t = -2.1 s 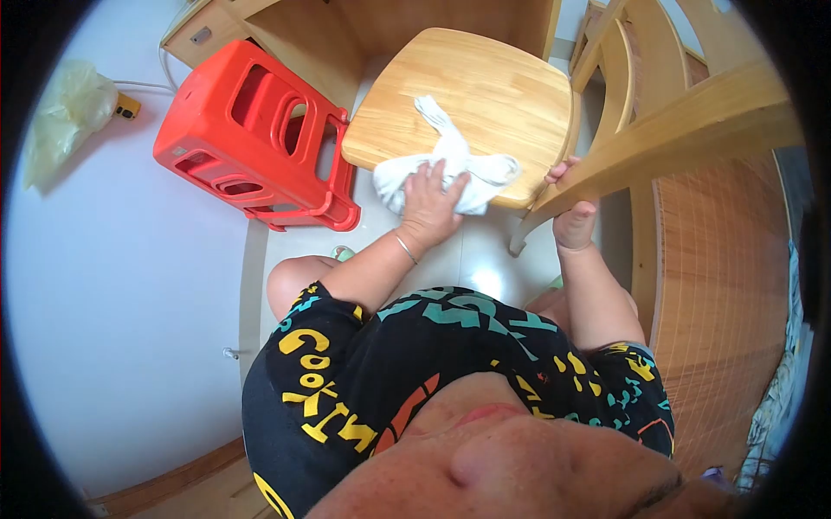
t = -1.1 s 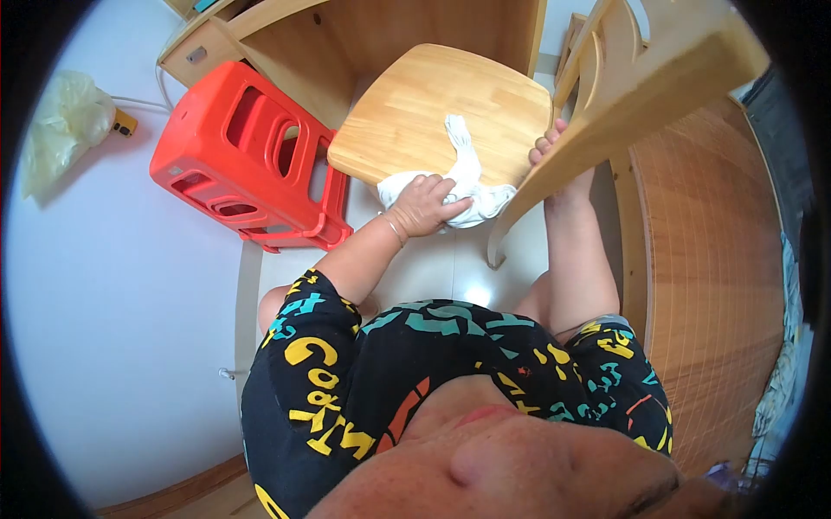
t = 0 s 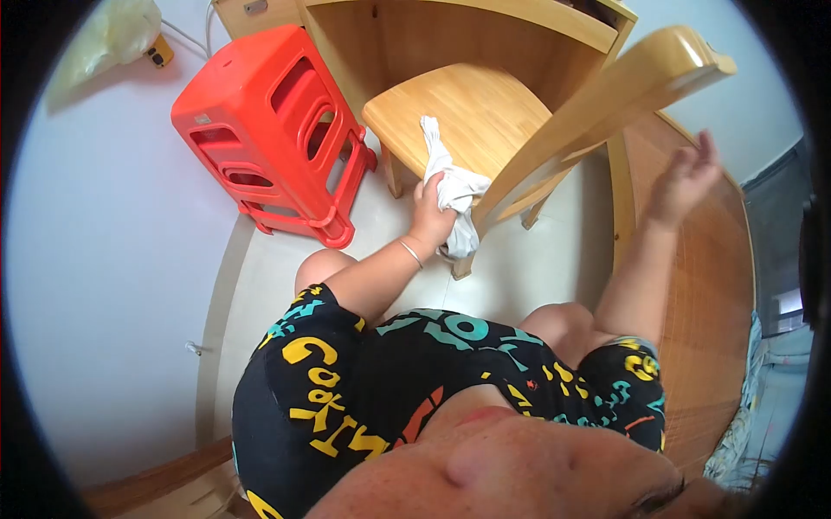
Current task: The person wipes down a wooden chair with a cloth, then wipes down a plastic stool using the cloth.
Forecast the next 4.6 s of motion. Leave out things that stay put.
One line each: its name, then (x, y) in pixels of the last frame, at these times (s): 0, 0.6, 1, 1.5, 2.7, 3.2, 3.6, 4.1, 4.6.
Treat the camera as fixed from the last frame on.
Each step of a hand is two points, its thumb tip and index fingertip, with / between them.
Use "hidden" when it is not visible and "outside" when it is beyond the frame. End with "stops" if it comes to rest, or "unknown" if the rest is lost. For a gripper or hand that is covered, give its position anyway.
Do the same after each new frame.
white cloth: (454, 189) (445, 169) (429, 134) hidden (417, 105) (419, 97) (419, 91) (401, 104) (360, 138)
wooden chair: (513, 149) (519, 146) (525, 107) hidden (510, 76) (511, 74) (510, 72) (505, 58) (512, 63)
left hand: (450, 207)/(445, 175) (455, 186)/(434, 158) (430, 142)/(421, 121) unknown
right hand: (683, 142)/(707, 134) (733, 72)/(705, 41) outside unknown

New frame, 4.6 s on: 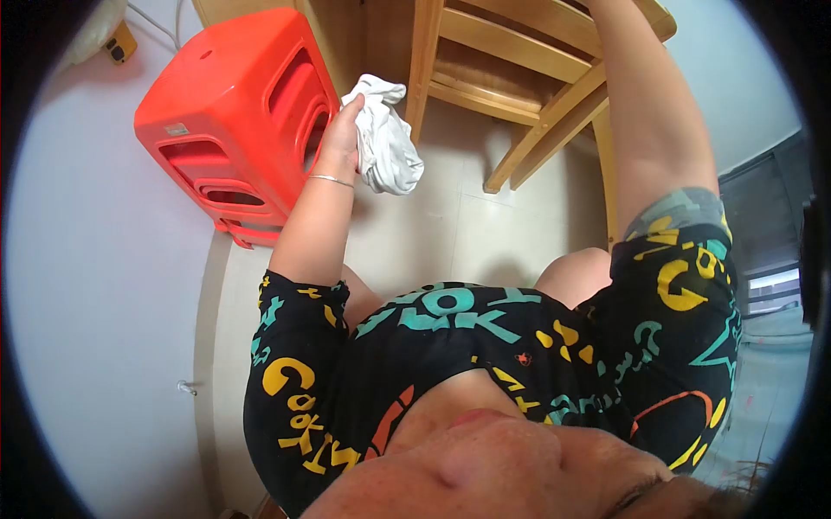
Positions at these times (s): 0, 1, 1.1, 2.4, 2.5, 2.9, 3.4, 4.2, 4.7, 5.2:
white cloth: (386, 140) (473, 145) (466, 146) (409, 244) (405, 235) (394, 240) (392, 235) (399, 222) (409, 234) (419, 311)
wooden chair: (513, 58) (503, 77) stops
brown wooden door: outside outside outside outside outside outside outside (176, 518) stops
left hand: (361, 95)/(382, 96) (489, 146)/(466, 132) (479, 157)/(453, 144) (334, 319)/(307, 322) (281, 412)/(261, 452) outside (156, 462)/(162, 516) (188, 385)/(177, 395) (423, 274)/(393, 277) (423, 321)/(393, 311)
right hand: outside (463, 159)/(457, 126) (465, 152)/(457, 125) (422, 213)/(385, 211) (408, 213)/(372, 207) (399, 216)/(364, 207) (392, 213)/(362, 205) (397, 204)/(376, 208) (403, 213)/(379, 223) (326, 79)/(311, 116)

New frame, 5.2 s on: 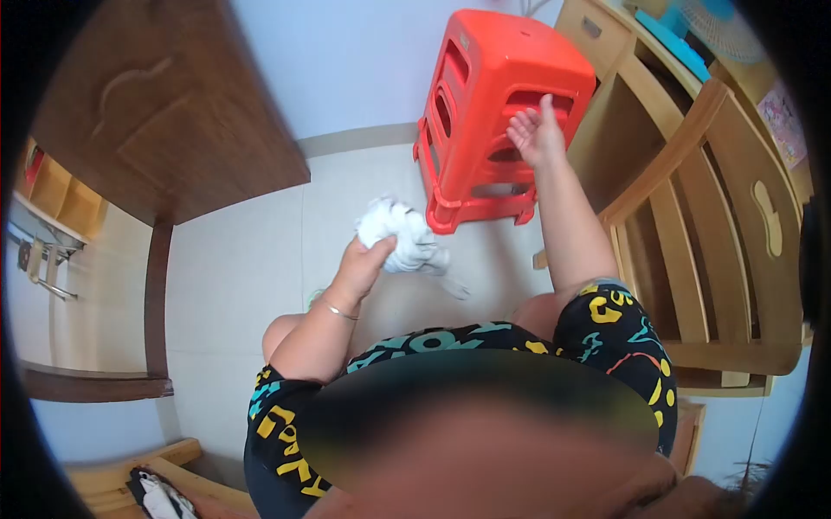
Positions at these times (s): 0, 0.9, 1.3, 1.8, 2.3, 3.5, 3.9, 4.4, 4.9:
white cloth: (404, 239) (332, 235) (322, 229) (292, 283) (364, 241) (506, 123) (506, 119) (514, 140) (504, 134)
red plastic stool: (500, 110) (488, 104) (491, 131) (483, 130) (500, 116) (503, 103) (500, 121) (503, 129) (510, 116)
red plastic stool: (467, 214) (458, 216) (450, 216) (432, 244) (466, 225) (498, 236) (493, 239) (495, 247) (502, 235)
left hand: (395, 240)/(397, 218) (325, 234)/(329, 217) (315, 228)/(319, 210) (282, 282)/(289, 258) (360, 234)/(363, 212) (485, 110)/(486, 109) (490, 103)/(489, 106) (494, 120)/(487, 122) (495, 117)/(493, 119)
right hand: (547, 97)/(522, 112) (562, 64)/(539, 72) (551, 62)/(525, 82) (528, 59)/(512, 91) (522, 165)/(507, 176) (480, 235)/(475, 241) (477, 233)/(477, 240) (480, 236)/(476, 244) (493, 237)/(489, 249)

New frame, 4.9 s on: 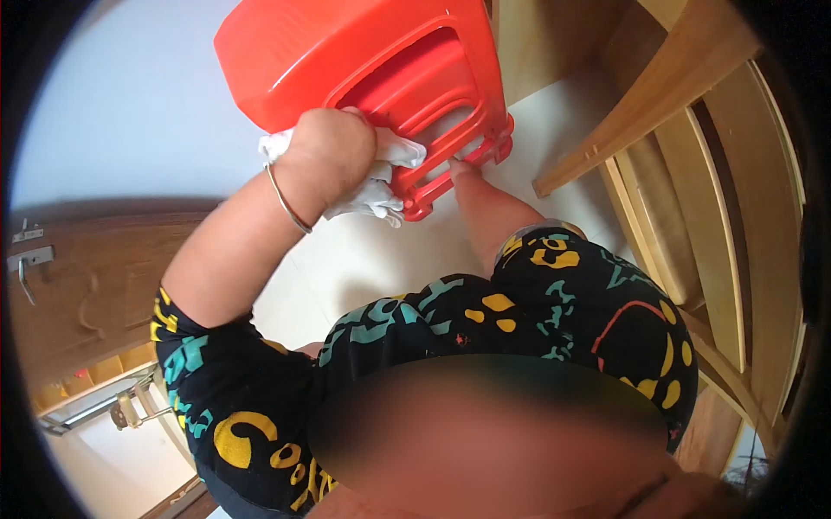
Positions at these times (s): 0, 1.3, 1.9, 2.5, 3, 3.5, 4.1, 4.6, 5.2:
white cloth: (377, 169) (452, 167) (454, 157) (314, 224) (254, 119) (284, 207) (343, 223) (346, 250) (370, 189)
red plastic stool: (383, 78) (362, 80) (375, 65) (306, 116) (327, 83) (299, 165) (311, 186) (286, 180) (269, 158)
red plastic stool: (448, 179) (492, 122) (489, 120) (312, 305) (312, 305) (312, 305) (341, 241) (342, 205) (376, 113)
left hand: (355, 162)/(355, 154) (449, 143)/(446, 139) (468, 134)/(469, 111) (281, 200)/(285, 188) (209, 101)/(240, 73) (246, 174)/(263, 156) (341, 212)/(343, 212) (359, 186)/(337, 189) (354, 181)/(343, 182)
right hand: (444, 167)/(447, 176) (512, 155)/(508, 161) (532, 131)/(527, 135) (520, 76)/(512, 78) (455, 48)/(468, 41) (373, 123)/(337, 101) (391, 201)/(407, 190) (271, 234)/(259, 205) (200, 211)/(196, 209)

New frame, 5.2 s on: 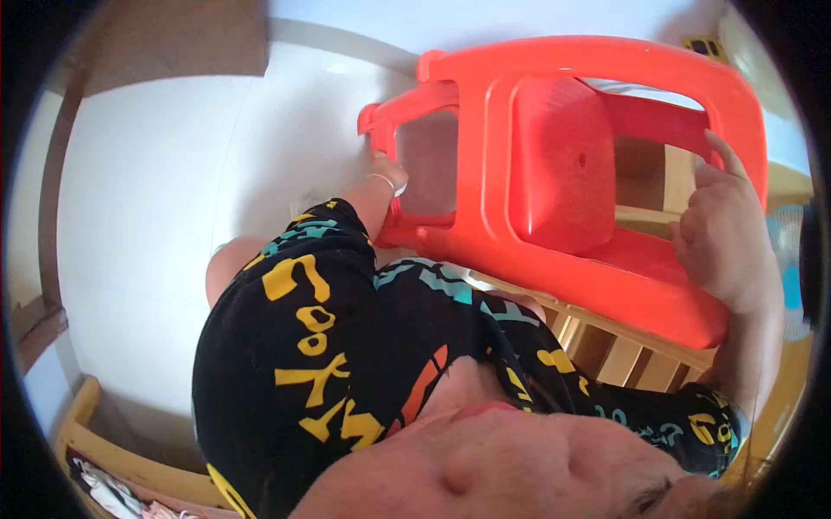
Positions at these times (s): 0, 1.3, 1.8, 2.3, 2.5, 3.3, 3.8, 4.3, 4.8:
white cloth: (397, 189) (598, 263) (565, 486) (390, 491) (344, 424) (308, 344) (296, 320) (284, 376) (492, 441)
red plastic stool: (597, 182) (689, 240) (683, 407) (464, 367) (375, 305) (351, 196) (354, 203) (357, 199) (358, 222)
red plastic stool: (506, 169) (508, 119) stops
left hand: (398, 171)/(378, 157) (648, 286)/(650, 273) (570, 492)/(582, 476) (383, 509)/(395, 497) (323, 433)/(323, 411) (271, 309)/(274, 294) (272, 295)/(264, 281) (222, 430)/(225, 398) unknown
right hand: (677, 228)/(686, 236) (737, 299)/(751, 270) unknown

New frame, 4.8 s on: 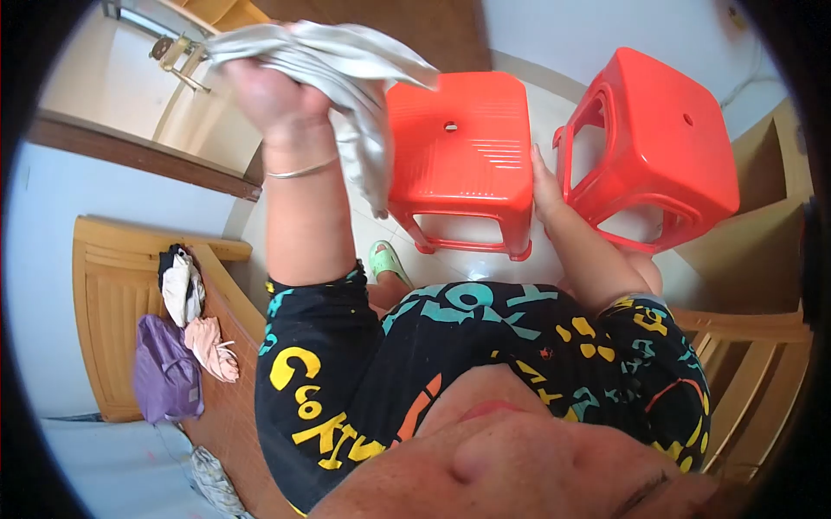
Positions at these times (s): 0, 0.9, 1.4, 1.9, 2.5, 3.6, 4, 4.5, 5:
white cloth: (340, 78) (446, 98) (403, 93) (408, 93) (447, 107) (454, 102) (433, 92) (469, 154) (422, 150)
red plastic stool: (461, 156) (470, 157) (474, 147) (475, 147) (484, 153) (477, 156) (480, 146) (452, 139) (450, 152)
left hand: (239, 44)/(276, 33) (499, 105)/(492, 82) (438, 111)/(420, 94) (468, 80)/(458, 71) (512, 114)/(506, 101) (517, 102)/(511, 83) (465, 109)/(449, 94) (529, 187)/(525, 169) (435, 182)/(428, 164)
right hand: (536, 143)/(516, 152) (504, 171)/(523, 157) (504, 170)/(525, 157) (502, 171)/(524, 156) (501, 172)/(525, 158) (498, 166)/(520, 152) (498, 165)/(523, 151) (524, 156)/(516, 147) (526, 146)/(508, 147)

